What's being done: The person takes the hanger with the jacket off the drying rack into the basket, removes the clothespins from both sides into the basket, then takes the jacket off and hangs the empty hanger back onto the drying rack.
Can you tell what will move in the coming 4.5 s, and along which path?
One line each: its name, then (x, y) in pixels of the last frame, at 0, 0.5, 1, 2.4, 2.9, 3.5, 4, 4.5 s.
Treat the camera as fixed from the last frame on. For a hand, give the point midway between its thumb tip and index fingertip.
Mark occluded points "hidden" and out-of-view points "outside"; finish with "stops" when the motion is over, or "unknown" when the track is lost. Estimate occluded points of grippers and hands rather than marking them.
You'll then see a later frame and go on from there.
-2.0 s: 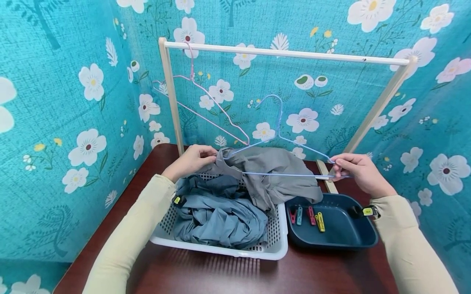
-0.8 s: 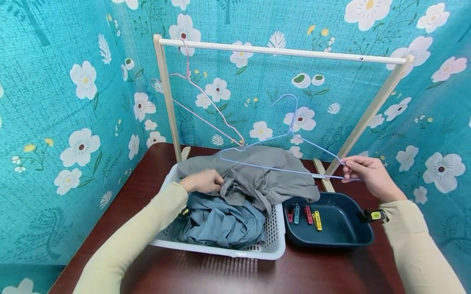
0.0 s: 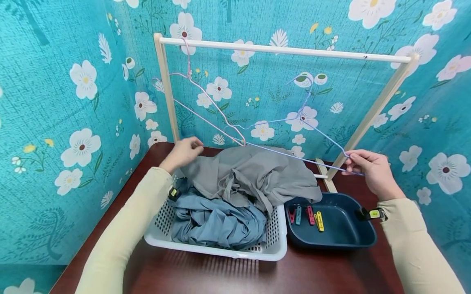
blue wire hanger: (296, 129) (296, 124) (290, 108) (257, 101) (242, 100) (239, 98) stops
left hand: (207, 147) (174, 121) (180, 126) (180, 127) (180, 126) (181, 126) (180, 142) (196, 160)
right hand: (352, 154) (352, 150) (347, 137) (307, 125) (288, 124) (281, 136) (302, 158) (313, 180)

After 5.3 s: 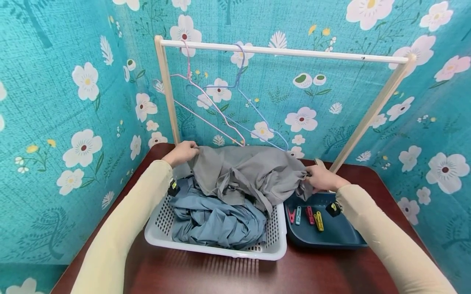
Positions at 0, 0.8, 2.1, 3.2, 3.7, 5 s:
left hand: (200, 152) (222, 157) (218, 150) (223, 161) (224, 153) (230, 151)
right hand: (305, 178) (283, 171) (277, 160) (280, 171) (286, 164) (283, 156)

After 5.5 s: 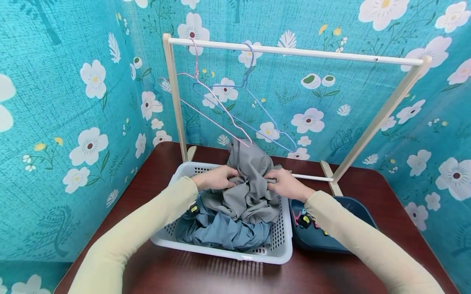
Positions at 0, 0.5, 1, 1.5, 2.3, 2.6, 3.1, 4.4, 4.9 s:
left hand: (242, 185) (239, 178) (241, 146) (245, 156) (236, 183) (232, 194) (230, 170) (245, 163) (241, 161)
right hand: (267, 183) (271, 174) (283, 168) (283, 169) (265, 186) (259, 191) (272, 180) (286, 166) (288, 158)

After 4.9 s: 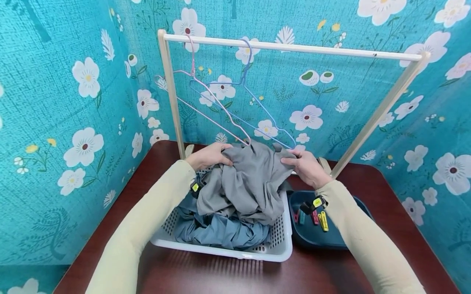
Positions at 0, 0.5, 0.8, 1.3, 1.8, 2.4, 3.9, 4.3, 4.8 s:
gray jacket: (247, 181) (240, 201) (239, 203) (244, 198) (247, 197) (246, 194) (239, 202) stops
left hand: (240, 159) (234, 189) (234, 193) (224, 153) (235, 158) (229, 154) (234, 158) (238, 164) (240, 169)
right hand: (286, 156) (261, 187) (260, 191) (288, 165) (284, 172) (287, 165) (283, 174) (286, 180) (279, 173)

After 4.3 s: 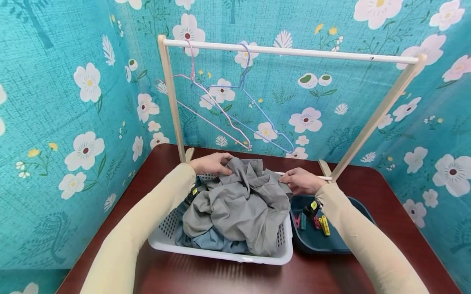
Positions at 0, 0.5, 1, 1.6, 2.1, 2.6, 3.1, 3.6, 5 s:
gray jacket: (240, 205) (240, 205) (234, 208) (240, 216) (235, 217) (230, 218) (230, 218) (230, 211) hidden
left hand: (238, 166) (240, 172) (241, 169) (233, 214) (223, 216) (219, 218) (222, 213) (226, 179) unknown
right hand: (286, 182) (278, 175) (256, 200) (257, 207) (251, 221) (246, 227) (245, 221) (257, 197) unknown

